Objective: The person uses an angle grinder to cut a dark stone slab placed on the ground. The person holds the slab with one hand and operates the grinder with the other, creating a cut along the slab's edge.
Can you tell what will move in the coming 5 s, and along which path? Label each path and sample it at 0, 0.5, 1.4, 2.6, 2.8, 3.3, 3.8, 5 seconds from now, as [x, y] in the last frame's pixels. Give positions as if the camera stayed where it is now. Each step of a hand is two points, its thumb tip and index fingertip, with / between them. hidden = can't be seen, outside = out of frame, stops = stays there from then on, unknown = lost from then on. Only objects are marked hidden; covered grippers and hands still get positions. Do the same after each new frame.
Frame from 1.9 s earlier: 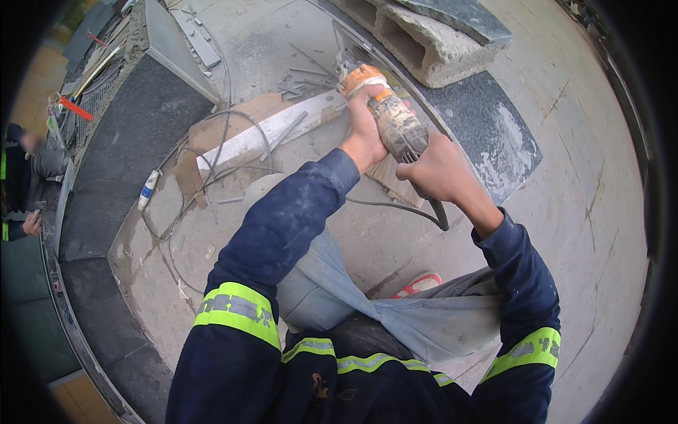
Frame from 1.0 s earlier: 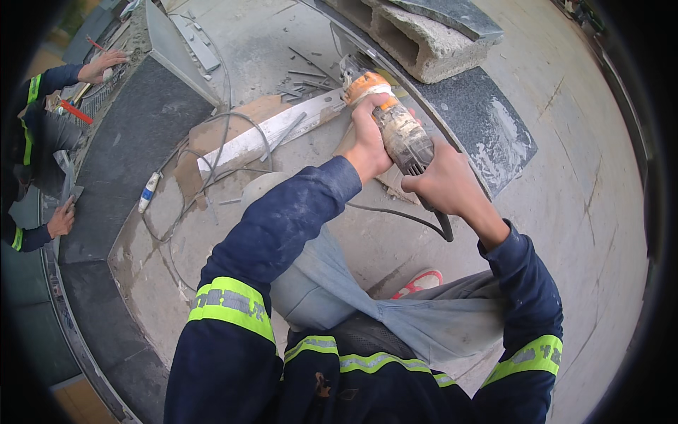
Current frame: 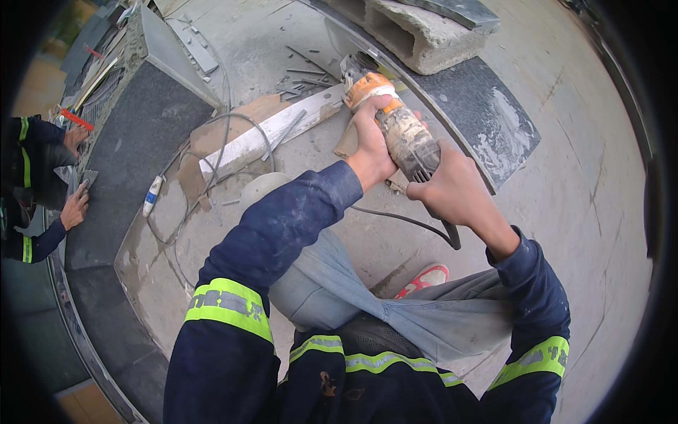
orange and gray angle grinder: [396, 122] [388, 110] [390, 110] [402, 128] [397, 122] [389, 111] [386, 104] [402, 125]
left hand: [383, 96]/[407, 108] [375, 85]/[398, 96] [376, 84]/[399, 95] [389, 101]/[413, 113] [384, 97]/[408, 109] [376, 87]/[401, 99] [373, 81]/[394, 92] [388, 99]/[412, 111]
right hand: [417, 187]/[437, 164] [410, 168]/[429, 140] [410, 167]/[429, 138] [422, 195]/[442, 169] [418, 188]/[439, 164] [411, 171]/[431, 148] [407, 162]/[429, 142] [420, 192]/[441, 168]

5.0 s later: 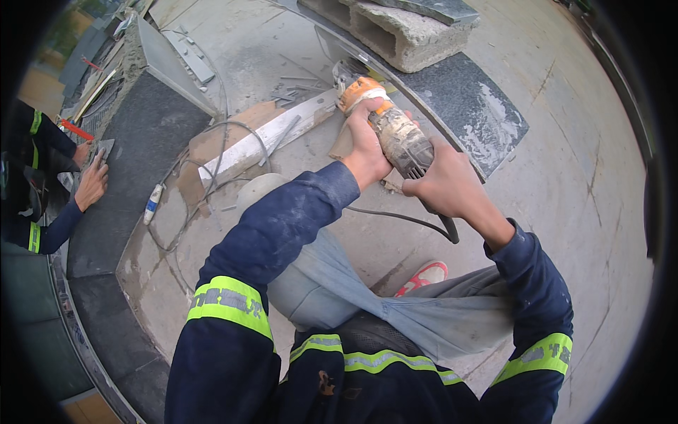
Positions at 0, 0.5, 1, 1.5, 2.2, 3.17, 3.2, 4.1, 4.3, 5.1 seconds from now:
orange and gray angle grinder: [389, 122] [393, 129] [385, 119] [375, 108] [382, 113] [396, 135] [396, 134] [382, 113] [379, 109] [388, 120]
left hand: [374, 98]/[399, 109] [380, 104]/[403, 115] [370, 95]/[396, 107] [363, 85]/[384, 97] [368, 92]/[391, 102] [380, 110]/[405, 121] [380, 109]/[405, 120] [368, 91]/[391, 101] [366, 87]/[387, 98] [374, 96]/[397, 107]
right hand: [409, 185]/[430, 161] [415, 192]/[435, 169] [407, 180]/[427, 161] [397, 164]/[419, 144] [403, 174]/[423, 152] [417, 200]/[437, 179] [417, 199]/[437, 178] [405, 171]/[424, 149] [401, 166]/[422, 143] [409, 181]/[430, 160]

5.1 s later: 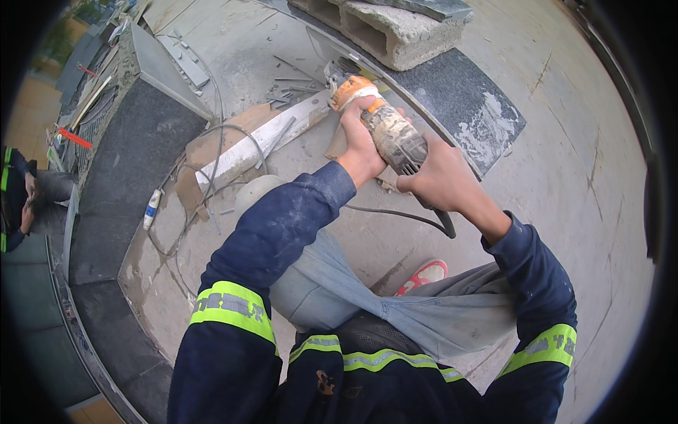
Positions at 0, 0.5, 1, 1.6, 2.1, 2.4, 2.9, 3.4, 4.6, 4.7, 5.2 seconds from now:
orange and gray angle grinder: [381, 120] [389, 130] [393, 134] [379, 117] [375, 110] [380, 119] [391, 131] [397, 140] [382, 116] [383, 120] [397, 137]
left hand: [366, 96]/[390, 106] [374, 105]/[399, 115] [377, 109]/[400, 118] [364, 95]/[388, 104] [361, 89]/[384, 99] [365, 95]/[390, 106] [376, 107]/[401, 118] [383, 115]/[407, 124] [367, 94]/[389, 104] [368, 97]/[391, 107] [381, 112]/[404, 120]
right hand: [404, 181]/[425, 159] [412, 194]/[432, 170] [416, 200]/[437, 177] [404, 177]/[425, 159] [399, 167]/[418, 147] [403, 179]/[424, 159] [413, 196]/[433, 173] [419, 207]/[438, 183] [404, 177]/[424, 158] [406, 181]/[426, 162] [419, 203]/[438, 182]

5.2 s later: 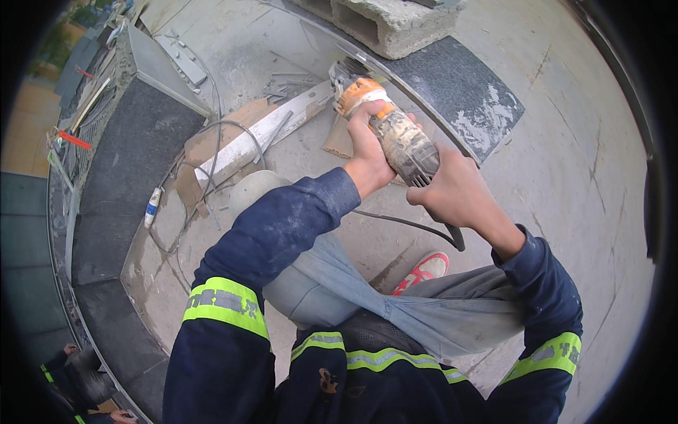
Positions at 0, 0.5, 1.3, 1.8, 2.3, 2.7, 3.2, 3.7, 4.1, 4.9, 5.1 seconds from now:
orange and gray angle grinder: [392, 125] [397, 133] [383, 115] [382, 114] [395, 128] [400, 135] [389, 119] [391, 122] [403, 135] [387, 115] [388, 118]
left hand: [375, 100]/[399, 109] [382, 106]/[404, 115] [368, 90]/[392, 100] [368, 91]/[392, 100] [379, 103]/[401, 112] [383, 109]/[407, 117] [373, 95]/[397, 105] [375, 97]/[397, 107] [386, 110]/[408, 120] [372, 92]/[394, 102] [374, 94]/[396, 104]
right hand: [415, 192]/[435, 170] [419, 201]/[440, 176] [407, 177]/[429, 158] [408, 174]/[427, 153] [418, 194]/[436, 168] [422, 201]/[441, 177] [413, 183]/[432, 160] [415, 186]/[433, 163] [425, 205]/[444, 180] [410, 177]/[430, 160] [413, 180]/[432, 160]

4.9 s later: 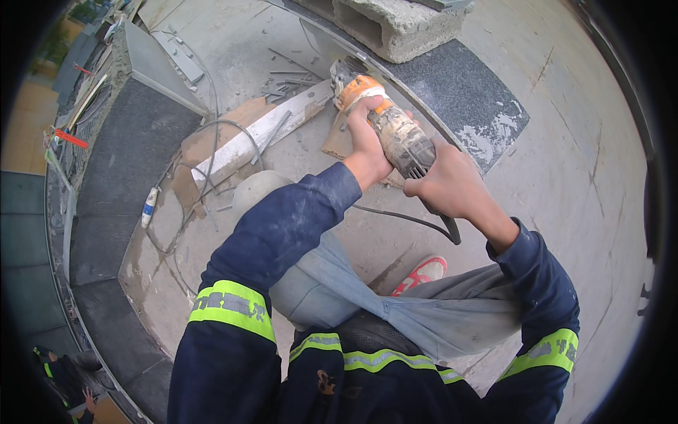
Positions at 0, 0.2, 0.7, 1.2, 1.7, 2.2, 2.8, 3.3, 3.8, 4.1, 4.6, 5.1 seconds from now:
orange and gray angle grinder: [389, 121] [390, 124] [405, 143] [407, 146] [397, 131] [396, 127] [407, 143] [411, 149] [413, 153] [403, 146] [379, 131] [363, 113]
left hand: [374, 97]/[396, 106] [377, 100]/[398, 109] [389, 116]/[410, 127] [391, 119]/[413, 130] [381, 106]/[404, 117] [380, 103]/[403, 113] [389, 117]/[413, 128] [393, 122]/[417, 132] [397, 125]/[420, 135] [388, 116]/[412, 128] [364, 104]/[386, 118] [343, 93]/[365, 99]
right hand: [412, 187]/[432, 168] [415, 190]/[434, 169] [427, 214]/[445, 188] [428, 218]/[448, 195] [420, 199]/[439, 176] [417, 193]/[436, 170] [428, 214]/[446, 187] [431, 222]/[449, 196] [433, 226]/[453, 201] [428, 218]/[447, 194] [399, 200]/[417, 173] [395, 182]/[411, 145]

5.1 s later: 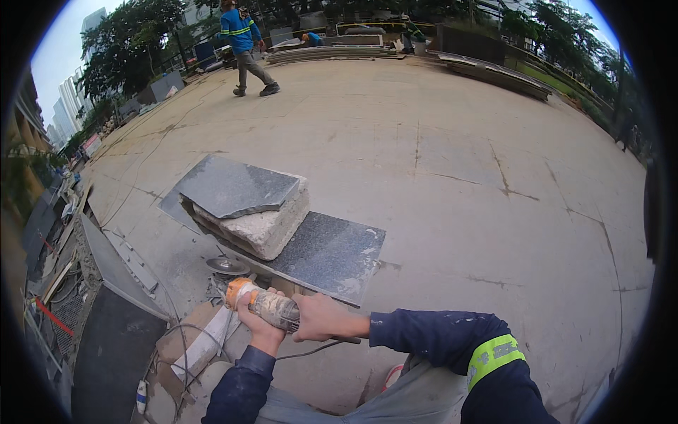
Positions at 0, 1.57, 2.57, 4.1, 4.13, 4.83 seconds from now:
orange and gray angle grinder: [262, 302] [236, 306] [221, 313] [293, 311] stops
left hand: [246, 293]/[264, 290] [221, 297]/[232, 285] [200, 304]/[210, 294] [277, 305]/[291, 294] [278, 305]/[291, 294] [278, 299]/[294, 289]
right hand: [298, 338]/[301, 309] [273, 345]/[277, 316] [252, 276]/[274, 277] [334, 343]/[338, 317] stops

